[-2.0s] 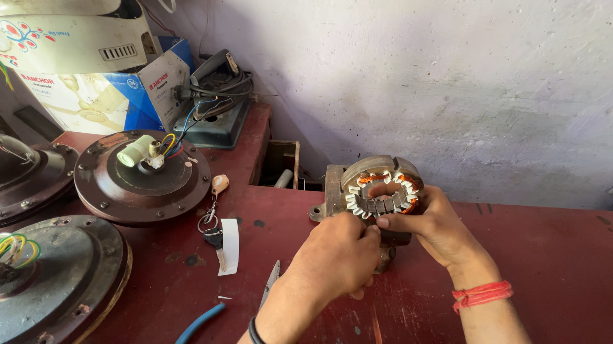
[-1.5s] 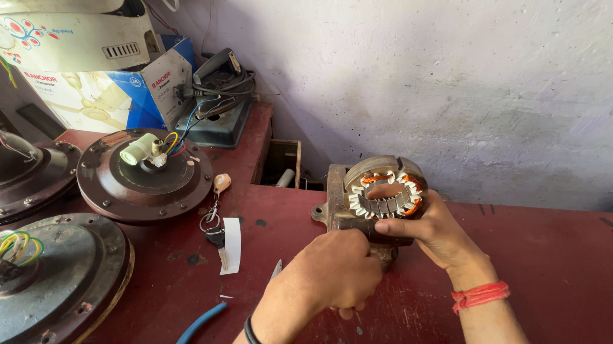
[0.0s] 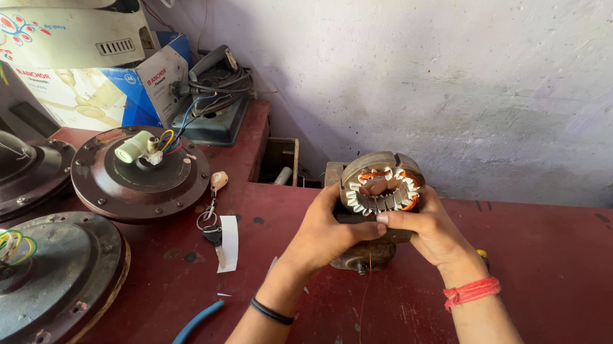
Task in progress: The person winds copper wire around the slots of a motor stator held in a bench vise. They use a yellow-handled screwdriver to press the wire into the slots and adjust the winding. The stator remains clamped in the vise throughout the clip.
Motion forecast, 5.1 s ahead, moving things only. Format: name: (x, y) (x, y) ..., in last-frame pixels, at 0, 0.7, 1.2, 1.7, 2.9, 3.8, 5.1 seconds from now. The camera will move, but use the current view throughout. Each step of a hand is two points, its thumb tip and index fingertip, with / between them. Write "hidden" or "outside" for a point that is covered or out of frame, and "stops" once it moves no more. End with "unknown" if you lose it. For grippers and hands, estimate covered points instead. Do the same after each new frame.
thin copper wire: (370, 263) (371, 260) (371, 259) (367, 259) (377, 239) (374, 227) (368, 249)
left hand: (382, 227)/(369, 191) (374, 221)/(363, 196) (375, 220)/(367, 199) (380, 222)/(363, 193) (370, 232)/(334, 208) (385, 282)/(363, 283) (371, 234)/(339, 197)
right hand: (385, 218)/(377, 194) (386, 220)/(375, 195) (388, 215)/(378, 194) (387, 209)/(382, 176) (382, 220)/(376, 191) (382, 223)/(380, 190) (388, 220)/(374, 195)

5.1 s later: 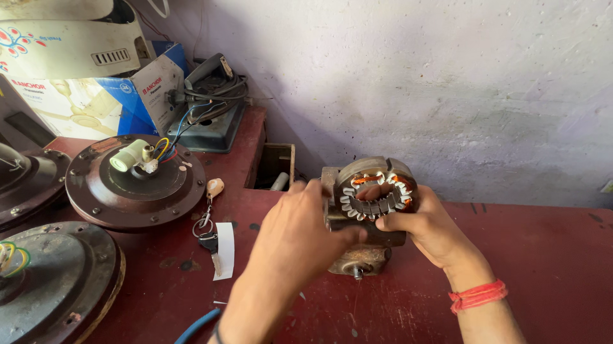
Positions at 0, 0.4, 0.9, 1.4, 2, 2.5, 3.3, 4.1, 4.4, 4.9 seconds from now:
yellow-handled screwdriver: hidden hidden hidden (478, 309) (469, 198) (462, 143) (448, 136) (453, 136) (460, 137) (460, 135)
thin copper wire: (362, 253) (359, 255) (359, 259) (359, 259) (356, 252) (353, 258) (355, 267) (355, 275) stops
left hand: (365, 238)/(333, 202) (365, 220)/(359, 189) (370, 221)/(360, 188) (371, 221)/(361, 191) (369, 220)/(357, 189) (368, 221)/(360, 191) (370, 219)/(362, 191) (371, 219)/(365, 190) stops
right hand: (382, 225)/(368, 199) (386, 223)/(371, 195) (420, 196)/(398, 174) (449, 277)/(467, 246) (490, 173)/(488, 181) (489, 122)/(481, 118) (482, 113)/(465, 90) (486, 113)/(472, 81) (501, 113)/(480, 86) (503, 113)/(478, 90)

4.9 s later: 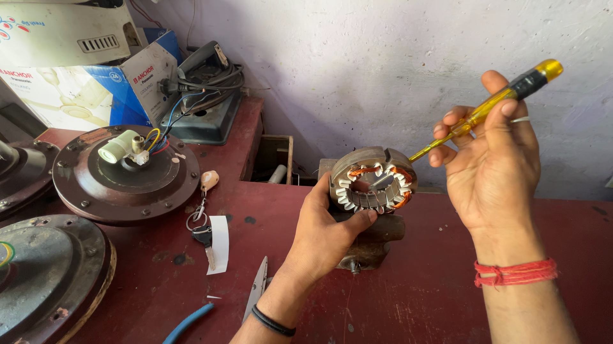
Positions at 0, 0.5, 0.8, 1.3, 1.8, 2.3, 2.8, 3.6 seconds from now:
yellow-handled screwdriver: (466, 124) (459, 126) (460, 125) (467, 126) (464, 281) (436, 282) stops
thin copper wire: (352, 273) (352, 273) (352, 273) (352, 273) (352, 273) (352, 273) (355, 256) (361, 231)
left hand: (375, 214)/(363, 182) (376, 214)/(363, 181) (377, 214)/(363, 180) (372, 215)/(362, 182) (370, 214)/(362, 180) (370, 213)/(362, 181) (369, 219)/(353, 175) (359, 284)/(349, 290)
right hand: (513, 100)/(486, 76) (504, 102)/(480, 71) (501, 103)/(480, 67) (519, 105)/(492, 78) (423, 246)/(429, 246) (406, 211)/(403, 155) (379, 214)/(380, 175) (374, 219)/(368, 193)

